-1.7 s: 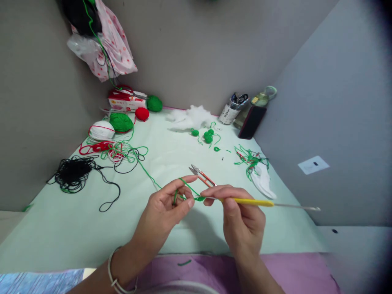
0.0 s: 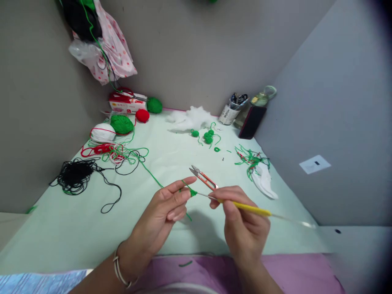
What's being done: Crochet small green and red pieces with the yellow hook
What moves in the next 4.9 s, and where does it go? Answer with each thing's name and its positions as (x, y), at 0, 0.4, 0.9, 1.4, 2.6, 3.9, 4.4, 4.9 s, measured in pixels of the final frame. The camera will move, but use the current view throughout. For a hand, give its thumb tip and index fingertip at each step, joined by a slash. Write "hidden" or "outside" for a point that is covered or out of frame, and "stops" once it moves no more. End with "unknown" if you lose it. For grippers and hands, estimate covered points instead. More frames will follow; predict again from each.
yellow-handled crochet hook: (251, 209) (224, 229) (232, 231) (238, 190) (242, 204) (245, 199) (247, 210) (237, 195)
small green crochet piece with working yarn: (192, 193) (194, 193) (197, 194) (201, 200) (200, 196) (195, 194) (196, 194) (200, 198)
left hand: (196, 191)/(198, 180) (201, 193)/(198, 177) (202, 195)/(198, 176) (198, 197)/(200, 183) (201, 196)/(201, 183) (197, 191)/(193, 177) (198, 192)/(194, 177) (201, 198)/(183, 165)
right hand: (222, 199)/(213, 196) (202, 205)/(192, 197) (207, 202)/(198, 196) (226, 188)/(214, 193) (215, 196)/(205, 195) (225, 194)/(214, 194) (221, 199)/(210, 197) (220, 193)/(209, 196)

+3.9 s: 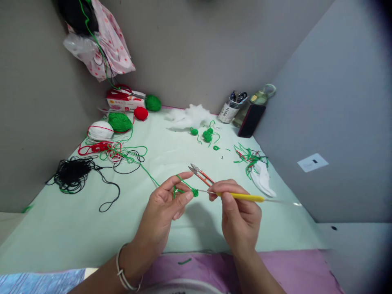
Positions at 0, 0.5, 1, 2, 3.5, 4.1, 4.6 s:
yellow-handled crochet hook: (245, 197) (247, 208) (237, 193) (241, 190) (243, 205) (246, 199) (234, 226)
left hand: (196, 190)/(192, 175) (197, 190)/(193, 175) (200, 196)/(182, 163) (197, 191)/(189, 170) (200, 192)/(193, 173) (197, 191)/(197, 177) (197, 194)/(200, 181)
right hand: (224, 192)/(214, 192) (221, 197)/(209, 196) (220, 191)/(209, 195) (228, 189)/(214, 193) (215, 198)/(204, 198) (229, 194)/(219, 194) (210, 204)/(200, 197)

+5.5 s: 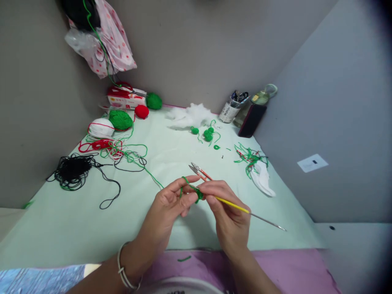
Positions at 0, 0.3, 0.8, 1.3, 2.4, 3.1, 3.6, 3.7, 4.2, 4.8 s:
yellow-handled crochet hook: (234, 206) (239, 197) (246, 200) (245, 200) (233, 212) (241, 196) (235, 201) (234, 192) (240, 191) (240, 222)
small green crochet piece with working yarn: (200, 195) (195, 197) (195, 198) (197, 199) (202, 204) (193, 198) (201, 197) (202, 198) (200, 200) (198, 195)
left hand: (201, 190)/(201, 179) (197, 192)/(195, 175) (197, 196)/(195, 178) (196, 197)/(193, 175) (205, 198)/(196, 176) (197, 195)/(195, 175) (202, 195)/(199, 178) (201, 195)/(199, 178) (196, 193)/(198, 179) (197, 192)/(199, 180)
right hand: (207, 195)/(200, 192) (216, 191)/(207, 191) (224, 195)/(214, 195) (222, 197)/(211, 199) (203, 204)/(194, 195) (226, 193)/(214, 193) (212, 195)/(206, 193) (220, 191)/(210, 192) (225, 189)/(213, 193) (213, 206)/(203, 198)

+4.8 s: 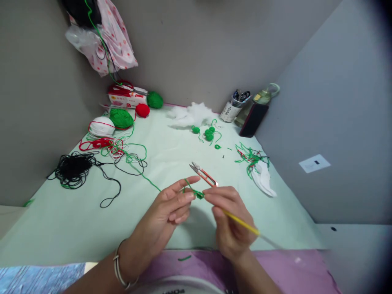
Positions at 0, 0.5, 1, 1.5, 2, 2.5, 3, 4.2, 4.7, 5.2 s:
yellow-handled crochet hook: (241, 222) (243, 202) (249, 214) (220, 231) (223, 231) (235, 186) (247, 206) (237, 222) (225, 228) (239, 204)
left hand: (198, 191)/(200, 179) (196, 192)/(201, 185) (197, 190)/(200, 179) (202, 191)/(199, 177) (200, 190)/(195, 170) (198, 191)/(200, 180) (197, 191)/(196, 177) (199, 190)/(201, 179) (202, 190)/(201, 174) (200, 191)/(197, 177)
right hand: (214, 206)/(204, 198) (217, 195)/(207, 195) (220, 202)/(212, 197) (203, 204)/(192, 197) (203, 201)/(195, 193) (225, 184)/(213, 190) (221, 199)/(209, 197) (212, 203)/(202, 196) (203, 202)/(194, 194) (215, 194)/(207, 190)

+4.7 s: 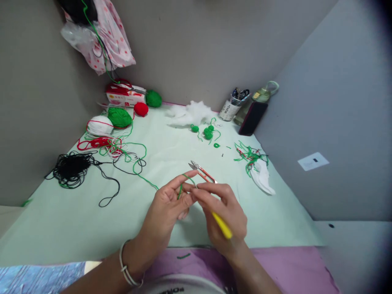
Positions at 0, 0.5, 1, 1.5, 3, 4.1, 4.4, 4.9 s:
yellow-handled crochet hook: (223, 226) (238, 202) (239, 194) (245, 197) (241, 203) (234, 200) (251, 197) (340, 279)
small green crochet piece with working yarn: (194, 191) (198, 193) (198, 196) (198, 197) (198, 195) (202, 200) (222, 206) (279, 289)
left hand: (201, 189)/(199, 172) (198, 190)/(195, 176) (198, 192)/(195, 175) (198, 193)/(196, 177) (200, 192)/(195, 172) (203, 197)/(184, 161) (142, 164)/(145, 164) (190, 212)/(205, 255)
right hand: (201, 201)/(193, 192) (214, 193)/(206, 189) (224, 190)/(212, 192) (226, 193)/(214, 194) (219, 196)/(210, 193) (209, 195)/(206, 195) (236, 199)/(229, 200) (296, 271)/(275, 257)

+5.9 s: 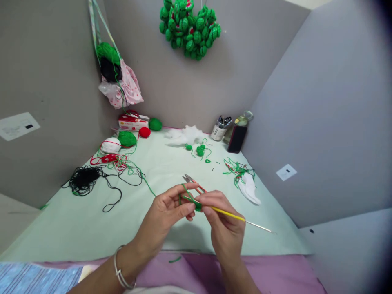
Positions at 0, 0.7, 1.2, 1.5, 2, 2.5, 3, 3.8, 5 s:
yellow-handled crochet hook: (228, 214) (210, 228) (217, 200) (218, 198) (222, 192) (222, 232) (213, 238) (223, 211) (223, 224)
small green crochet piece with working yarn: (198, 206) (190, 199) (190, 199) (193, 199) (194, 204) (191, 202) stops
left hand: (198, 203)/(199, 186) (190, 196)/(185, 178) (189, 196)/(189, 179) (191, 198)/(192, 182) (190, 197)/(191, 183) (190, 199)/(190, 183) (192, 196)/(189, 179) (192, 196)/(195, 188) (193, 197)/(197, 186)
right hand: (204, 204)/(200, 201) (196, 202)/(187, 196) (199, 196)/(195, 195) (202, 195)/(198, 195) (214, 191)/(205, 196) (199, 214)/(191, 207) (195, 214)/(188, 204) (201, 203)/(193, 201) (203, 207)/(195, 200)

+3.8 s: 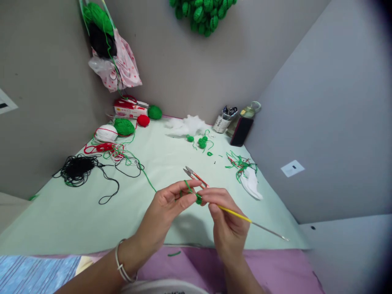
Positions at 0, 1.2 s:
yellow-handled crochet hook: (235, 214) (233, 227)

